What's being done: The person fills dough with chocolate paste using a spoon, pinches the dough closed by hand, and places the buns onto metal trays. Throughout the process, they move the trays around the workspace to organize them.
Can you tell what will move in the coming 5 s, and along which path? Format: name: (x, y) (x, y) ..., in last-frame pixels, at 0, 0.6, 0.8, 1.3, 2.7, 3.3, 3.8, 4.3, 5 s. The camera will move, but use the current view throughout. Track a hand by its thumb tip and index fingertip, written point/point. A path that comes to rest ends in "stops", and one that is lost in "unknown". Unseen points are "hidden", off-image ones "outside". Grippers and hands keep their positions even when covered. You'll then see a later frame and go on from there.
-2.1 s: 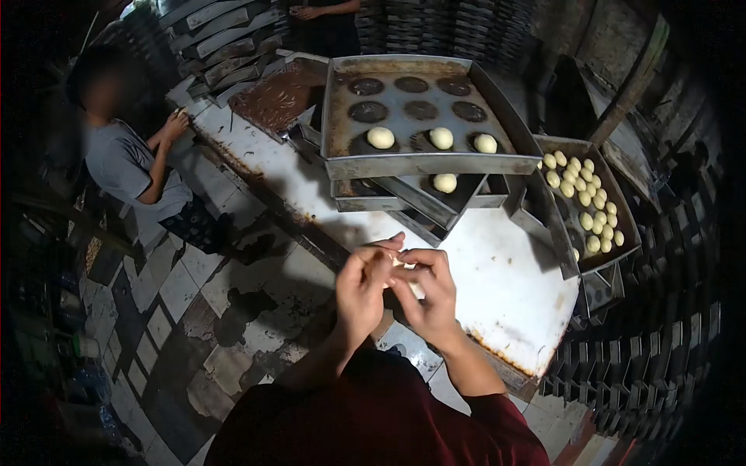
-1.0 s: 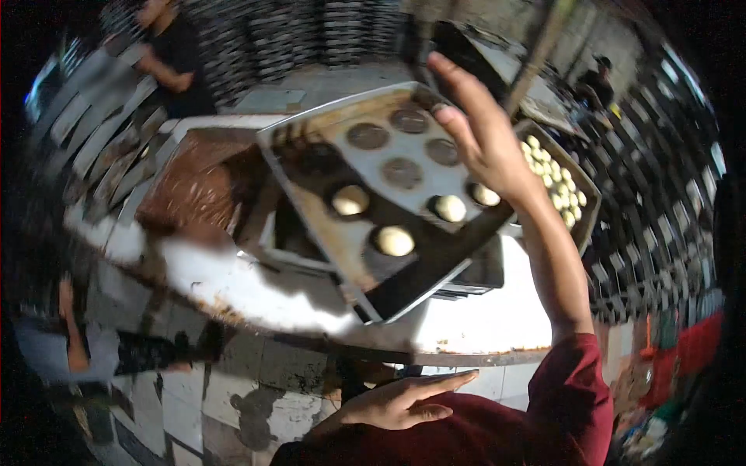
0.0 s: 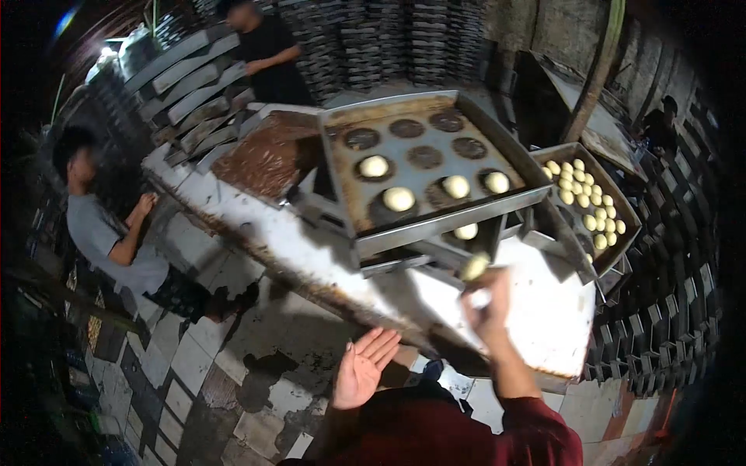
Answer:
pale dough ball: (474, 268) (282, 340) (268, 297) (255, 238) (228, 253) (255, 327) (430, 402) (476, 404) (418, 195)
metal spoon: (295, 208) (295, 208) (295, 208) (265, 174) (293, 214) stops
left hand: (349, 341)/(380, 330) (268, 339)/(274, 330) (259, 295)/(264, 291) (244, 236)/(251, 231) (219, 249)/(225, 238) (238, 321)/(247, 309) (416, 411)/(427, 399) (476, 414)/(488, 400) (387, 246)/(422, 233)
right hand: (467, 293)/(473, 286) (269, 265)/(276, 259) (287, 208)/(293, 206) (260, 173)/(261, 172) (224, 253)/(225, 247) (243, 328)/(249, 324) (434, 417)/(445, 409) (481, 409)/(490, 406) (370, 190)/(385, 177)

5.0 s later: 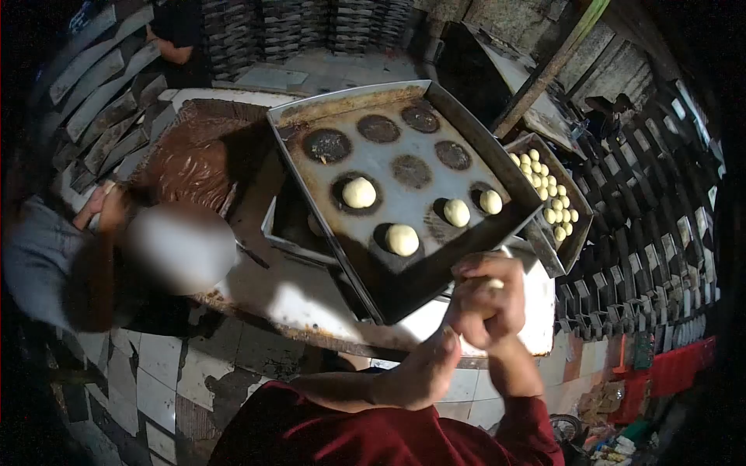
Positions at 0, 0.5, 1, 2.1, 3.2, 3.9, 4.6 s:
pale dough ball: (492, 287) (416, 170) stops
pale dough ball: hidden hidden hidden hidden (165, 266) (133, 232) (177, 357)
metal spoon: (248, 253) (248, 253) (248, 253) (248, 253) (181, 198) (218, 226) (239, 242)
left hand: (451, 340)/(466, 303) (435, 356)/(460, 283) (525, 352)/(520, 311) (273, 455)/(269, 439) (157, 263)/(164, 257) (121, 237)/(129, 219) (173, 349)/(174, 333)
right hand: (461, 307)/(467, 278) (421, 131)/(430, 123) (544, 155)/(544, 152) (270, 463)/(268, 454) (179, 208)/(183, 205) (220, 244)/(213, 228) (188, 385)/(174, 368)

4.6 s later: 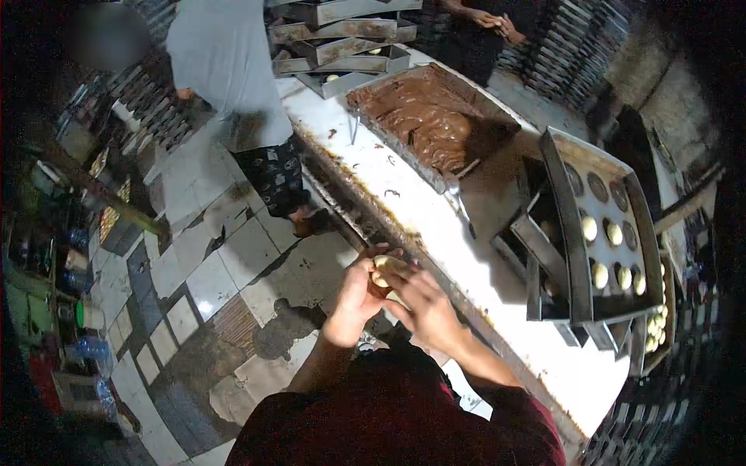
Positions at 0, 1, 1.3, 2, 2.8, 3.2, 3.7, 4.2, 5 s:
pale dough ball: (386, 270) (513, 453) outside (528, 404) (673, 313) (632, 232) stops
left hand: (379, 260)/(393, 247) (514, 455)/(522, 444) outside/(542, 461) (536, 403)/(543, 390) (630, 389)/(629, 366) (577, 371)/(594, 341) (597, 381)/(609, 363) (597, 382)/(593, 365) (405, 399)/(429, 384)
right hand: (390, 302)/(393, 278) outside/(516, 465) (541, 465)/(547, 461) (520, 422)/(530, 417) (672, 309)/(682, 302) (642, 215)/(649, 208) (683, 250)/(681, 252) (656, 320)/(661, 311) (457, 304)/(456, 295)

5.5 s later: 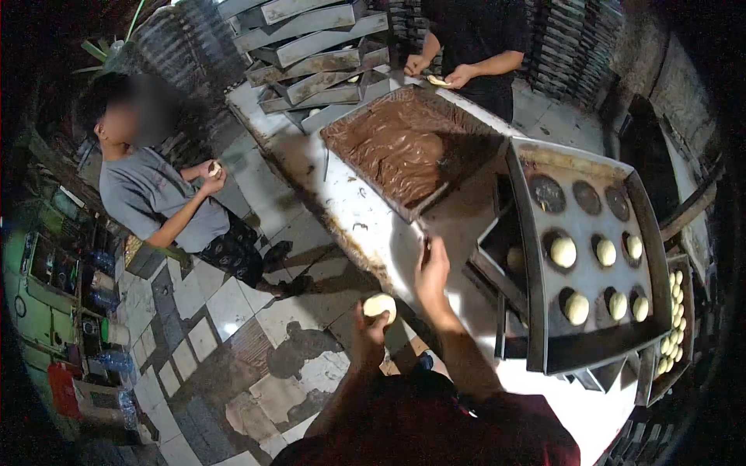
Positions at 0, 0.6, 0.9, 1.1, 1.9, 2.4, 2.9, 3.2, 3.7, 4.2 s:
pale dough ball: (379, 309) (364, 232) (382, 206) (377, 191) (349, 298) (370, 368) (477, 447) outside (512, 408) (520, 377)
metal spoon: (421, 233) (398, 186) (387, 188) (395, 198) (427, 235) stops
left hand: (391, 313)/(375, 296) (342, 213)/(354, 212) (352, 179)/(364, 178) (339, 169)/(355, 166) (325, 299)/(334, 283) (336, 377)/(350, 365) outside outside (519, 441)/(532, 427) (539, 357)/(556, 342)
right hand: (421, 241)/(424, 239) (398, 192)/(401, 186) (391, 198)/(389, 189) (403, 225)/(401, 199) (330, 329)/(331, 314) (339, 409)/(339, 403) outside outside (527, 441)/(534, 438) (520, 408)/(530, 390)

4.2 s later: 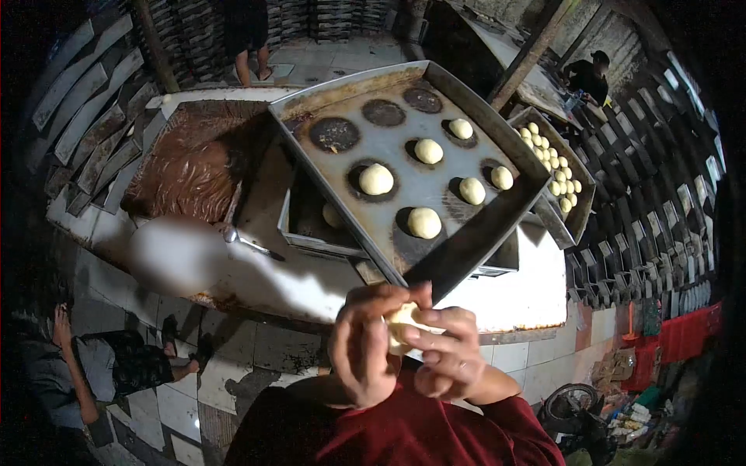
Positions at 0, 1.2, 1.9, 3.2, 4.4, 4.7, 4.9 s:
pale dough ball: (404, 327) (333, 128) stops
pale dough ball: hidden (565, 187) (457, 395) (211, 272) (206, 309) (233, 365) (243, 394)
metal spoon: (248, 242) hidden hidden (199, 202) (250, 233) stops
left hand: (380, 328)/(398, 295) (451, 377)/(469, 364) (439, 390)/(446, 371) (207, 286)/(209, 265) (205, 307)/(192, 283) (228, 360)/(210, 329) (239, 383)/(226, 362)
right hand: (409, 375)/(407, 352) (569, 187)/(569, 188) (481, 407)/(483, 407) (199, 215)/(196, 204) (193, 275)/(197, 292) (209, 346)/(213, 346) (244, 402)/(238, 389)

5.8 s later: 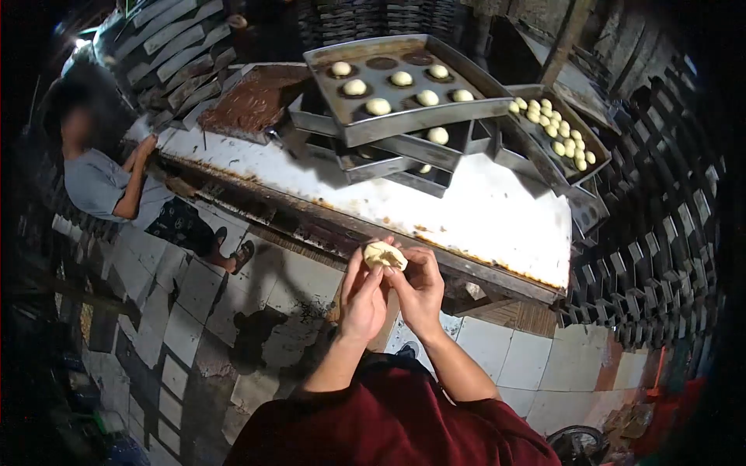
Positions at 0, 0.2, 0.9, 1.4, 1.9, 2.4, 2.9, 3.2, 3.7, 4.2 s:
pale dough ball: (384, 256) (389, 264) (281, 211) (317, 199) (392, 215) (281, 256) (238, 286) (309, 246) (416, 179) (345, 116)
left hand: (361, 258)/(374, 240) (368, 262)/(384, 248) (268, 206)/(283, 193) (307, 185)/(315, 183) (387, 204)/(350, 161) (265, 250)/(267, 242) (226, 283)/(231, 271) (297, 241)/(301, 230) (404, 174)/(409, 167) (314, 122)/(342, 104)
right hand: (383, 271)/(397, 251) (394, 283)/(411, 256) (285, 221)/(292, 202) (323, 221)/(326, 196) (396, 226)/(395, 209) (284, 278)/(284, 263) (246, 293)/(245, 279) (320, 270)/(321, 253) (420, 201)/(423, 183) (343, 131)/(351, 103)

